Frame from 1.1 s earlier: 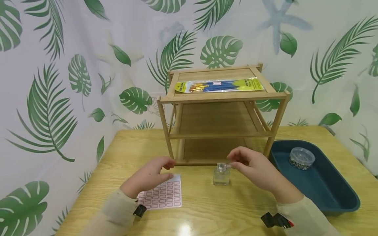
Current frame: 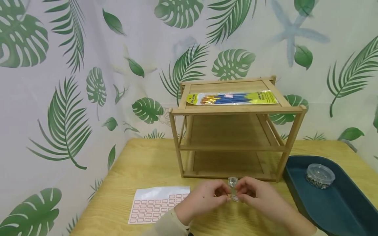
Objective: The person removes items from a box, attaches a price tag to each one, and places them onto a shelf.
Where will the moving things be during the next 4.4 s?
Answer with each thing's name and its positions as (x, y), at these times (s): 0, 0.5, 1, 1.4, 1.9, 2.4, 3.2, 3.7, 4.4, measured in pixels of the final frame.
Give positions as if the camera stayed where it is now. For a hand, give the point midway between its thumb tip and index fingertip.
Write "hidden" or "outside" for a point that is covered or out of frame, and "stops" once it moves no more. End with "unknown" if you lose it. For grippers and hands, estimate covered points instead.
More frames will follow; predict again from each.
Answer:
left hand: (233, 191) (233, 188) (234, 190) (233, 190) (230, 182) (234, 181) stops

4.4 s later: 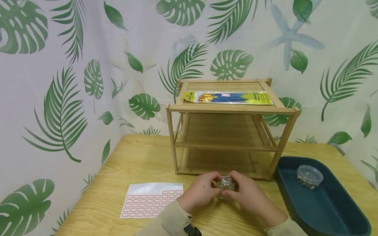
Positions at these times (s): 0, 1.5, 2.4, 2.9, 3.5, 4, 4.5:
clear glass perfume bottle: (226, 186) (224, 189) (225, 189) (225, 190) (225, 190) (225, 190) (228, 178)
left hand: (227, 181) (221, 176) (189, 148) (177, 133) (181, 127) stops
right hand: (226, 182) (230, 185) (230, 185) (229, 185) (230, 185) (229, 184) (230, 171)

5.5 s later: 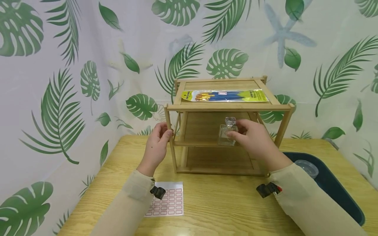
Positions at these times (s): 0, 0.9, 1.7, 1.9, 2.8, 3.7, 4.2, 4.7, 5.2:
clear glass perfume bottle: (227, 133) (222, 126) stops
left hand: (178, 126) (178, 126) (179, 126) (179, 126) (178, 132) (195, 146) (217, 151) (244, 162) (276, 174)
right hand: (231, 130) (226, 120) (232, 123) (235, 124) (257, 137) (307, 157) (328, 166) (329, 174) (330, 173)

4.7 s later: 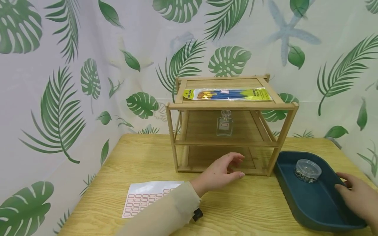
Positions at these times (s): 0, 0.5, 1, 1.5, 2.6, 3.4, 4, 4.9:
round clear plastic container of metal pins: (308, 171) (308, 171) (308, 171) (310, 173) (324, 209) (306, 193) (263, 186) (224, 190)
left hand: (246, 162) (279, 173) (308, 175) (315, 170) (322, 201) (304, 184) (266, 178) (229, 182)

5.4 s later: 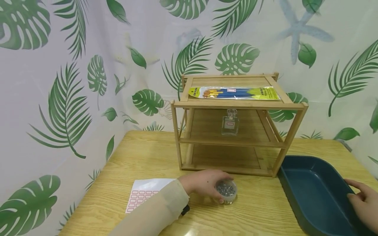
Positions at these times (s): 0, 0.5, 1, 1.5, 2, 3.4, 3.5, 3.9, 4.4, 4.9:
left hand: (231, 183) (231, 182) (229, 179) (218, 174) (196, 171) (161, 183) (162, 184) (162, 184) (165, 180) (170, 177)
right hand: (341, 179) (341, 178) (341, 176) (297, 166) (245, 166) (186, 180) (187, 180) (187, 182) (185, 180) (183, 175)

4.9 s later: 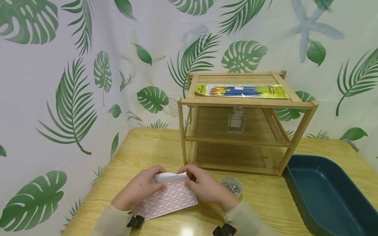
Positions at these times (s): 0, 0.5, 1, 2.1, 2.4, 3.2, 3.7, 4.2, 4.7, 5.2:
sheet of red-bordered price stickers: (165, 196) (168, 194) (172, 189) (172, 189) (172, 189) (176, 192) (178, 192) (171, 192) (160, 194) (158, 193)
small red-bordered price sticker: hidden hidden hidden hidden hidden hidden (195, 180) (196, 178) (203, 177) (214, 178)
left hand: (175, 175) (178, 169) (185, 163) (191, 163) (191, 164) (191, 167) (191, 168) (184, 172) (175, 171) (174, 169)
right hand: (188, 173) (190, 169) (190, 166) (193, 172) (193, 174) (195, 178) (200, 171) (202, 171) (208, 170) (219, 169)

